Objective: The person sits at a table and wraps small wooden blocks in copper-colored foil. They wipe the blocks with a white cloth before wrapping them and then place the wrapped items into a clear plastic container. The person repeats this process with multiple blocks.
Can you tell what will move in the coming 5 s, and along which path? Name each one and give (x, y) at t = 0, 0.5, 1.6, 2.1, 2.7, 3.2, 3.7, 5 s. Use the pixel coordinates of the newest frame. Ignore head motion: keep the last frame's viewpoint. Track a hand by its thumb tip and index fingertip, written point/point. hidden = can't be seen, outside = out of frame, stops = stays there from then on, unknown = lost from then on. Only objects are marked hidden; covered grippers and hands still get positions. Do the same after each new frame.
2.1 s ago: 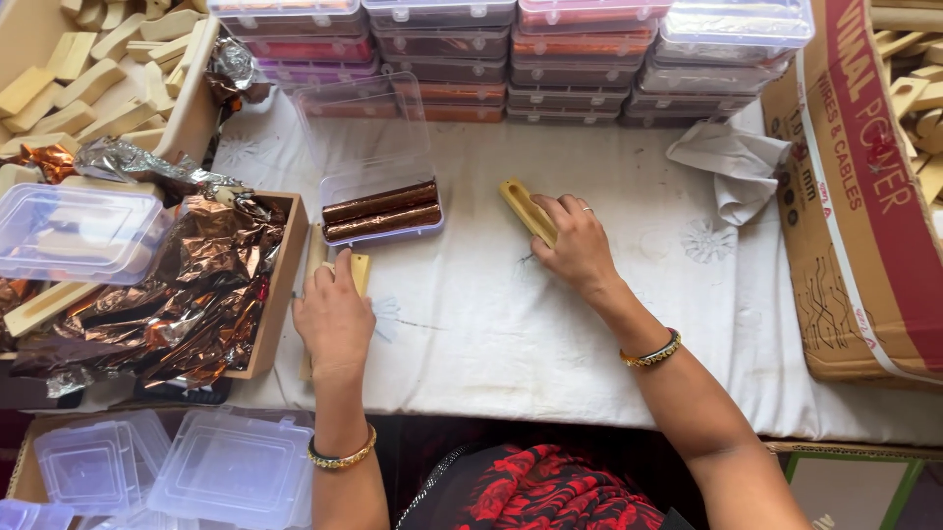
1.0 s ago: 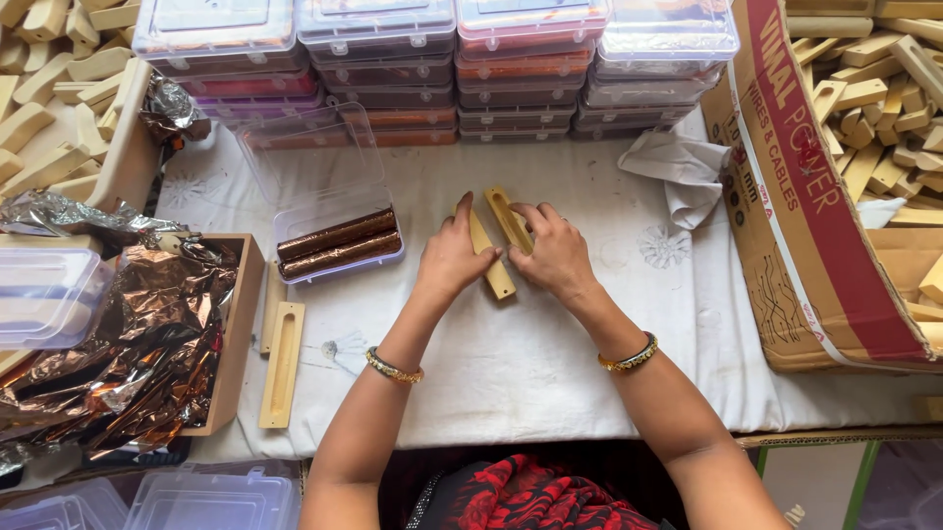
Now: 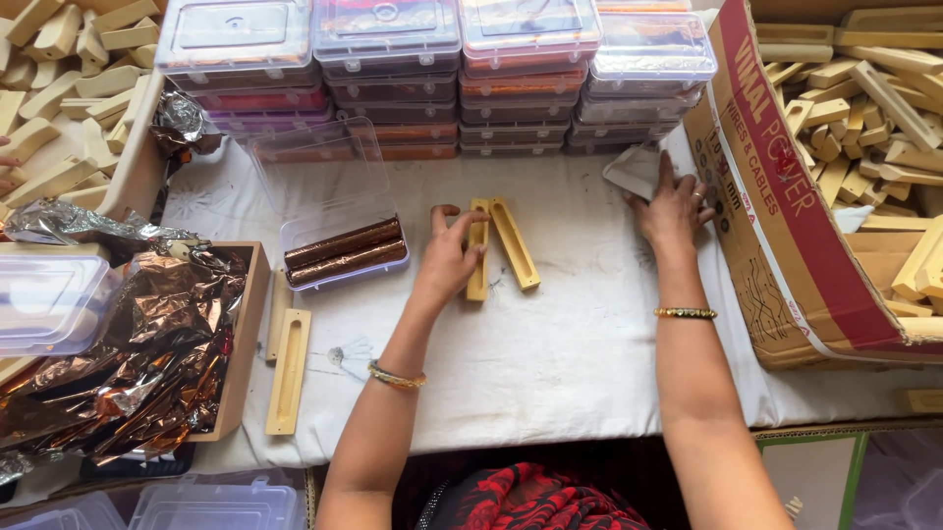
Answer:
grooved wooden block: (514, 243) (506, 226) (528, 251) (518, 257) (527, 245) (525, 243) (458, 194) (515, 266)
grooved wooden block: (477, 250) (463, 236) (499, 229) (495, 229) (497, 222) (478, 224) stops
white cloth: (642, 174) (563, 201) (579, 209) (541, 239) (574, 218) (560, 223) (458, 239) (533, 219)
left hand: (487, 246)/(486, 219) (544, 306)/(537, 283) (512, 288)/(494, 250) (501, 283)/(478, 265) (498, 277)/(480, 250) (516, 271)/(508, 225) (464, 220)/(455, 191) (514, 236)/(514, 203)
right hand: (630, 197)/(662, 158) (560, 229)/(562, 185) (574, 204)/(572, 189) (534, 238)/(520, 204) (571, 218)/(554, 194) (566, 214)/(550, 184) (472, 285)/(471, 228) (512, 225)/(514, 200)

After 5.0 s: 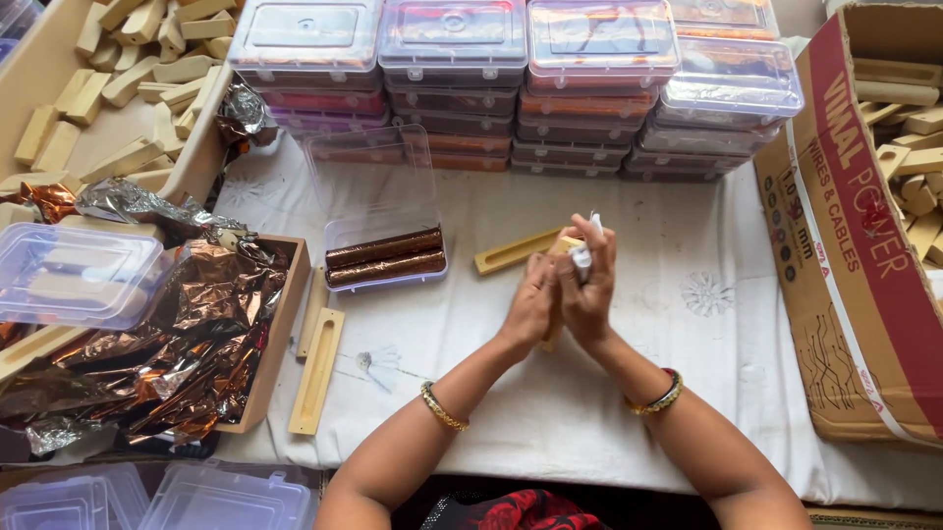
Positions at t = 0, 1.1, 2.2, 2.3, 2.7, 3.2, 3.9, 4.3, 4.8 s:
grooved wooden block: (557, 294) (584, 310) (606, 280) (595, 265) (577, 203) (610, 210) (645, 220) stops
grooved wooden block: (520, 250) (520, 250) (520, 250) (520, 250) (529, 255) (537, 260) (588, 292) (533, 261) (522, 275)
white cloth: (584, 253) (618, 241) (616, 243) (603, 243) (544, 288) (642, 241) (617, 216) (587, 243) (528, 248)
left hand: (559, 264)/(562, 230) (595, 312)/(582, 247) (592, 307)/(584, 248) (579, 293)/(574, 239) (534, 248)/(533, 225) (522, 285)/(520, 249) (580, 291)/(584, 256) (499, 237)/(487, 221) (504, 246)/(498, 209)
right hand: (559, 254)/(564, 228) (603, 235)/(600, 218) (630, 238)/(635, 191) (612, 247)/(609, 204) (553, 262)/(555, 231) (636, 217)/(646, 204) (593, 239)/(586, 211) (565, 261)/(561, 250) (509, 311)/(496, 267)

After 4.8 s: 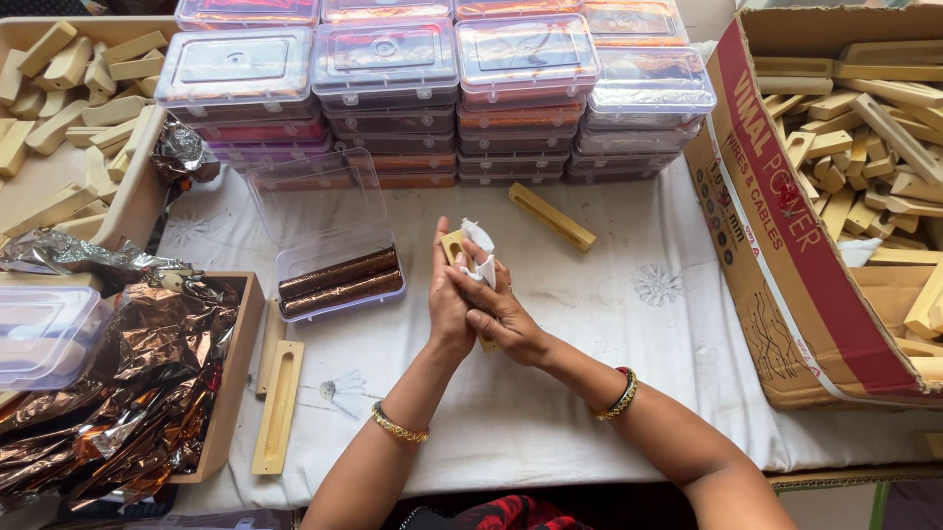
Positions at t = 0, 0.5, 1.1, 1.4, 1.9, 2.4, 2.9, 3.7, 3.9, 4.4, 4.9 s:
grooved wooden block: (553, 216) (553, 216) (553, 216) (553, 216) (553, 216) (553, 216) (553, 216) (553, 216) (553, 216) (553, 216) (462, 247)
grooved wooden block: (466, 280) (542, 282) (480, 268) (517, 312) (442, 259) (465, 262) (496, 290) (498, 305) (493, 295) (425, 274) (478, 303)
white cloth: (477, 253) (585, 206) (505, 255) (533, 232) (478, 273) (481, 261) (517, 255) (498, 226) (484, 235) (498, 251) (494, 264)
left hand: (455, 253)/(446, 218) (539, 312)/(537, 263) (470, 260)/(489, 233) (516, 275)/(519, 246) (428, 241)/(421, 211) (457, 248)/(453, 217) (495, 267)/(493, 232) (483, 264)/(500, 247) (479, 269)/(478, 242) (388, 244)/(397, 234) (452, 247)/(455, 237)
right hand: (465, 317)/(448, 276) (557, 229)/(558, 203) (484, 285)/(489, 253) (521, 251)/(542, 231) (488, 292)/(490, 271) (482, 293)/(480, 273) (509, 267)/(514, 260) (496, 283)/(497, 229) (495, 276)/(498, 227) (498, 270)/(506, 255) (487, 280)/(486, 250)

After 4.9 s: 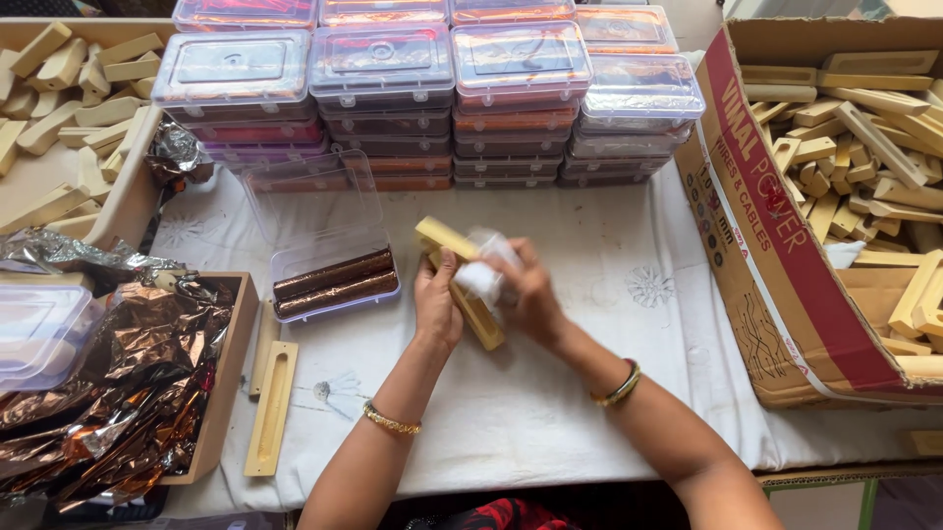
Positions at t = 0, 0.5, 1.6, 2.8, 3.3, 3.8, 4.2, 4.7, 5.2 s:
grooved wooden block: (454, 244) (504, 255) (393, 241) (488, 268) (496, 275) (493, 265) stops
grooved wooden block: (471, 306) (491, 329) (433, 298) (473, 322) (486, 296) (489, 283) (493, 278) stops
white cloth: (486, 268) (511, 271) (482, 280) (566, 234) (566, 234) (589, 238) (647, 242) (634, 236) (634, 236)
left hand: (445, 251)/(448, 242) (492, 271)/(495, 251) (383, 244)/(387, 230) (456, 327)/(482, 294) (474, 311)/(473, 256) (486, 304)/(462, 271) (488, 302)/(464, 265) (468, 297)/(456, 249) (472, 291)/(465, 254)
right hand: (480, 283)/(478, 254) (491, 288)/(486, 265) (493, 280)/(478, 256) (495, 291)/(496, 263) (496, 287)/(489, 251) (514, 286)/(509, 241) (588, 223)/(597, 198) (519, 289)/(507, 236) (515, 287)/(504, 241)

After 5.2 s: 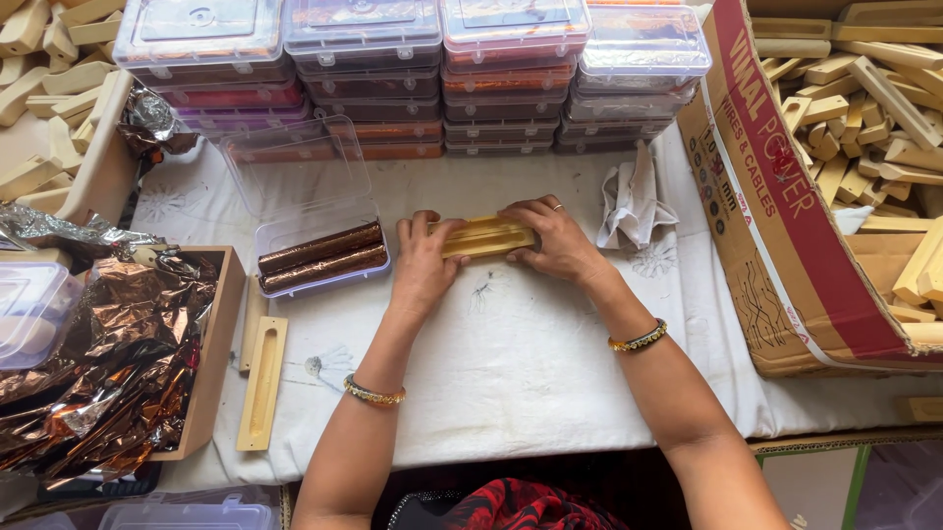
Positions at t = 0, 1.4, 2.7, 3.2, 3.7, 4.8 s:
grooved wooden block: (486, 230) (482, 230) (487, 227) (486, 221) (487, 212) (489, 210)
left hand: (468, 263)/(461, 225) (440, 208)/(427, 194) (470, 263)/(466, 226) (471, 263)/(457, 222) (462, 236)/(448, 214) (453, 235)/(449, 217)
right hand: (512, 259)/(501, 211) (509, 263)/(502, 220) (507, 260)/(504, 218) (514, 255)/(512, 199) (515, 242)/(522, 201) (517, 229)/(520, 203)

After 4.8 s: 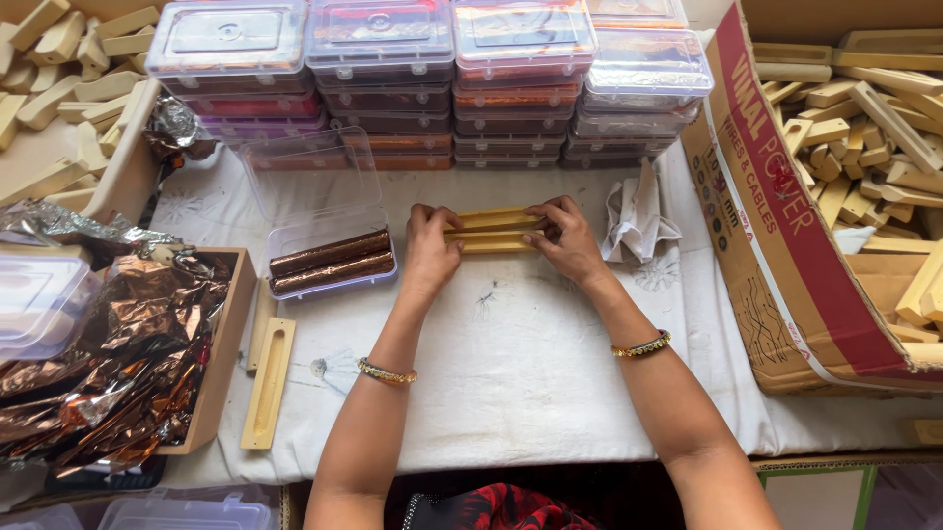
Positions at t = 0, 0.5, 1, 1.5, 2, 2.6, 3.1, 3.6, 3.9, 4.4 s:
copper foil sheet: hidden hidden hidden hidden (128, 321) (139, 311) (186, 344) (392, 301) (441, 271) (365, 306)
left hand: (459, 243)/(456, 225) (469, 249)/(460, 248) (410, 280)/(399, 233) (113, 355)/(111, 289) (94, 343)/(87, 324) (146, 369)/(76, 276) (127, 380)/(140, 301) (359, 329)/(325, 222) (407, 292)/(391, 245) (349, 332)/(361, 306)
right hand: (521, 238)/(524, 213) (520, 237)/(523, 215) (521, 228)/(521, 208) (447, 262)/(441, 248) (173, 346)/(139, 311) (164, 294)/(149, 291) (189, 350)/(202, 344) (389, 197)/(382, 192) (481, 185)/(480, 157) (489, 259)/(479, 211)

